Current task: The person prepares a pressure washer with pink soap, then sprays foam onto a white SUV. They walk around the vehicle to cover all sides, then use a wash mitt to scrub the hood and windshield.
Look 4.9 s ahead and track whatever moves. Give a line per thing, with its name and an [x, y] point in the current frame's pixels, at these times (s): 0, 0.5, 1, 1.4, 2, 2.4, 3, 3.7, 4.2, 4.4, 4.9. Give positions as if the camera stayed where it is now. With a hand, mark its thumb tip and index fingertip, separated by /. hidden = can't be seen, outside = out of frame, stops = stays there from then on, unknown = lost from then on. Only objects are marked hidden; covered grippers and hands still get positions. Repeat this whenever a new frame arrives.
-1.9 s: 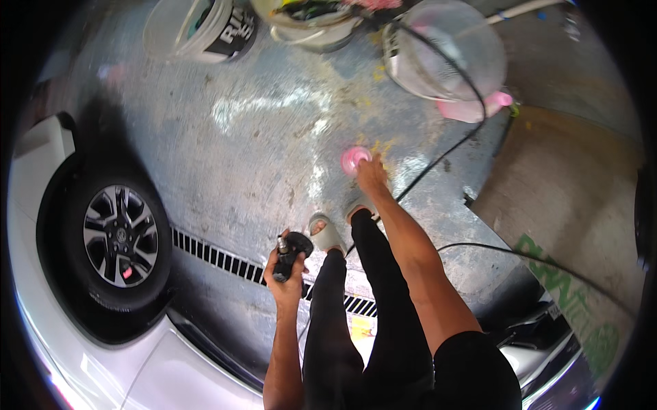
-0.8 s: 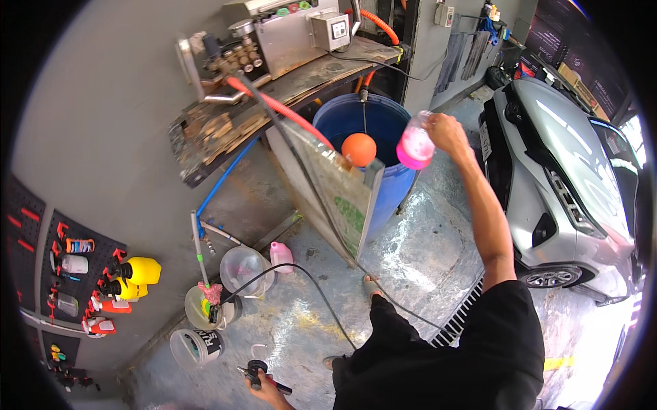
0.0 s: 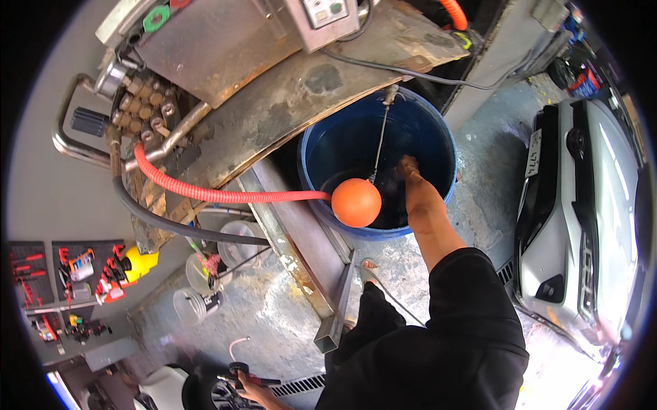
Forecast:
clear bottle of pink soap: [394, 179] [398, 183] [401, 187] [404, 190] [408, 161] [425, 152] [440, 217] [445, 217] [440, 219] [438, 220] [435, 216]
black and red foam cannon head: [243, 378] [260, 378] [259, 380] [258, 380] [243, 366] [204, 377] outside [453, 210] [461, 198] [460, 210] [445, 196]
left hand: [238, 372]/[239, 373] [256, 374]/[253, 374] [254, 374]/[253, 375] [254, 374]/[251, 375] [238, 359]/[236, 360] [198, 370]/[190, 365] outside [464, 226]/[457, 210] [464, 218]/[456, 198] [450, 236]/[466, 203] [450, 148]/[404, 164]
right hand: [395, 167]/[400, 164] [397, 171]/[401, 164] [397, 173]/[406, 169] [399, 171]/[406, 168] [408, 148]/[414, 143] [434, 136]/[441, 129] [454, 212]/[454, 203] [426, 230]/[457, 188] [425, 229]/[448, 187] stops

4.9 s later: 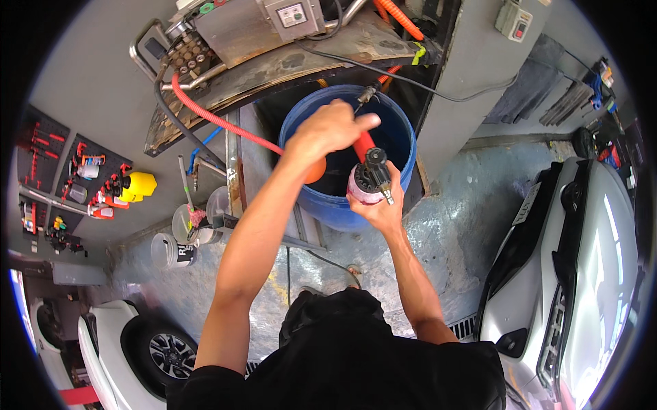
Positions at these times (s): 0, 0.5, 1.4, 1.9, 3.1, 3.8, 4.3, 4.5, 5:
clear bottle of pink soap: [364, 188] [355, 176] [362, 179] [371, 190] hidden [186, 322] [173, 291] [162, 287] [157, 301]
black and red foam cannon head: [373, 167] [370, 158] [382, 157] [385, 161] [186, 322] [186, 332] [171, 302] [163, 292] [159, 310]
black and red pressure washer gun: [192, 232] [192, 232] [192, 232] [192, 232] [192, 232] [190, 234] [202, 226] [187, 232] [165, 287]
black pressure hose: [288, 275] [288, 275] [288, 275] [288, 275] [288, 275] [288, 275] [233, 255] [204, 256] [168, 254]
small yellow nozzle tip: hidden hidden hidden hidden hidden [183, 239] [195, 230] [186, 245] [155, 301]
left hand: [375, 119]/[338, 130] [366, 239]/[365, 225] [406, 212]/[376, 192] [395, 122]/[389, 152] [149, 313]/[161, 310] [183, 326]/[186, 327] [171, 296]/[173, 297] [162, 285]/[164, 287] [152, 298]/[157, 300]
right hand: [352, 198]/[381, 162] [355, 182]/[378, 160] [365, 190]/[395, 162] [356, 182]/[383, 157] [213, 327]/[196, 301] [192, 231]/[196, 226] [207, 226]/[211, 222] [191, 232]/[191, 228] [166, 289]/[168, 278]

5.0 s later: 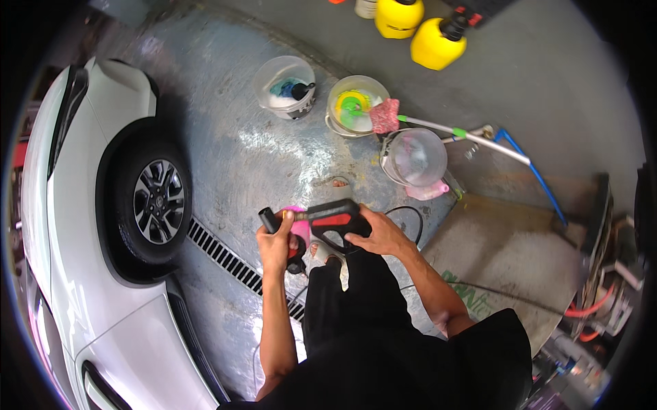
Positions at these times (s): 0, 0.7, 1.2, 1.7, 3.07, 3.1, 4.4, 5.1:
clear bottle of pink soap: [297, 225] [292, 276] hidden hidden [289, 366] [293, 368] hidden [385, 333]
black and red foam cannon head: [289, 244] [321, 287] [309, 282] [289, 287] [296, 377] [295, 378] [386, 321] [361, 341]
black and red pressure washer gun: [337, 221] [354, 290] [359, 285] [338, 285] [337, 359] [336, 362] [430, 333] [409, 344]
black pressure hose: [416, 213] hidden hidden hidden [398, 356] [397, 358] [456, 314] [440, 324]
small yellow nozzle tip: [284, 215] [337, 280] hidden hidden hidden hidden [596, 273] [595, 274]
left hand: [289, 212]/[292, 216] [341, 297]/[333, 291] [334, 279]/[322, 284] [313, 278]/[306, 292] [255, 369]/[271, 365] [259, 371]/[274, 367] [594, 282]/[604, 265] [372, 346]/[386, 330]
right hand: [347, 235]/[353, 213] [348, 302]/[345, 275] [337, 275]/[323, 272] [316, 281]/[309, 271] [328, 372]/[326, 354] [328, 375]/[326, 357] [412, 335]/[406, 324] [385, 354]/[379, 339]

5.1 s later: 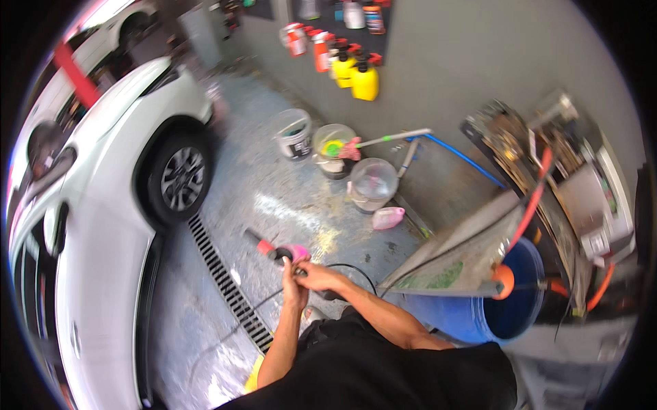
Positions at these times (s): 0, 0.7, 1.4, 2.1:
clear bottle of pink soap: [297, 253] [255, 299] [265, 312] [258, 333]
black and red foam cannon head: [272, 250] [231, 295] [243, 316] [232, 318]
black and red pressure washer gun: [324, 291] [293, 306] [314, 315] [294, 316]
black pressure hose: [359, 271] [376, 285] [341, 283] [204, 387]
left hand: [281, 261]/[301, 259] [224, 287]/[236, 293] [252, 309]/[264, 308] [243, 308]/[257, 306]
right hand: [292, 279]/[293, 269] [569, 270]/[576, 262] [488, 371]/[499, 349] [297, 328]/[299, 316]

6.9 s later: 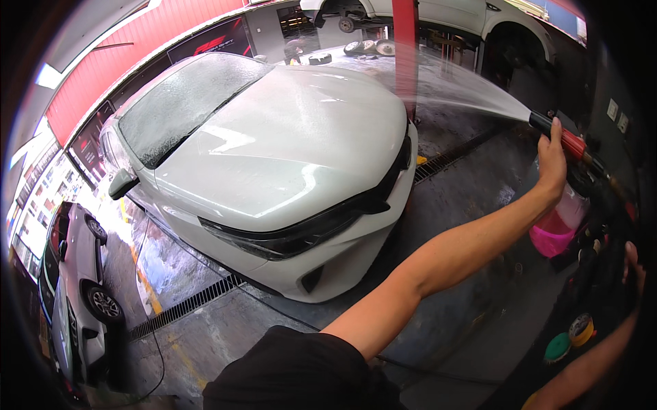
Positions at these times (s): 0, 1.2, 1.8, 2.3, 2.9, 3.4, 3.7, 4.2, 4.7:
clear bottle of pink soap: [556, 220] [500, 221] [427, 338] [331, 372] [415, 313] [335, 306] [367, 272] [348, 332] [340, 358]
black and red foam cannon head: [572, 145] [507, 161] [441, 290] [332, 335] [439, 243] [327, 244] [378, 193] [349, 280] [333, 319]
black and red pressure washer gun: [628, 231] [556, 225] [466, 363] [392, 402] [497, 364] [440, 317] [477, 293] [438, 337] [398, 368]
black pressure hose: [431, 373] [417, 364] [365, 396] outside [237, 320] [327, 377] [328, 372] [268, 341] [256, 340]
left hand: [552, 118]/[563, 137] [493, 141]/[504, 151] [441, 268]/[452, 282] [320, 315]/[338, 323] [423, 209]/[446, 229] [285, 225]/[318, 226] [344, 164]/[369, 180] [311, 267]/[331, 266] [318, 300]/[334, 305]
right hand: [626, 247]/[627, 260] [543, 244]/[554, 235] [444, 376]/[465, 365] outside/[406, 401] [477, 381]/[500, 366] [453, 330]/[467, 302] [467, 312]/[489, 280] [439, 345]/[450, 314] [396, 386]/[409, 362]

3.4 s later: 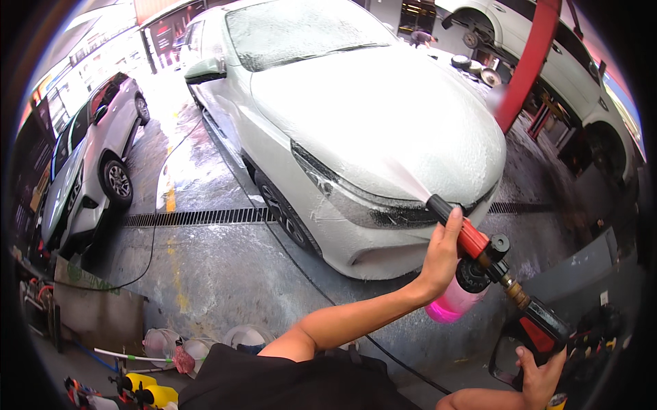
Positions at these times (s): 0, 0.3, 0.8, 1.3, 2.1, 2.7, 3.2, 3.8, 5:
clear bottle of pink soap: [454, 298] [485, 280] [432, 324] [396, 345] [254, 242] [195, 152] [155, 123] [147, 111] [138, 109]
black and red foam cannon head: [475, 243] [526, 225] [456, 279] [408, 306] [257, 208] [200, 125] [157, 102] [149, 95] [141, 100]
black and red pressure washer gun: [536, 333] [552, 327] [506, 352] [457, 370] [284, 266] [211, 151] [159, 124] [148, 111] [140, 110]
black pressure hose: [395, 361] [395, 357] [330, 302] [300, 293] [218, 233] [175, 190] [104, 157] [111, 139] [129, 120]
left hand: [456, 209]/[469, 222] [515, 189]/[517, 210] [441, 254]/[447, 260] [399, 282]/[409, 293] [258, 191]/[272, 201] [201, 112]/[215, 118] [154, 137]/[163, 139] [136, 202]/[139, 205] [122, 168]/[123, 171]
right hand: [524, 349]/[540, 332] [535, 340]/[555, 323] [492, 361]/[508, 340] [446, 386]/[462, 368] [268, 277]/[276, 270] [198, 164]/[207, 155] [155, 135]/[158, 132] [145, 119]/[147, 117] [138, 113]/[139, 112]

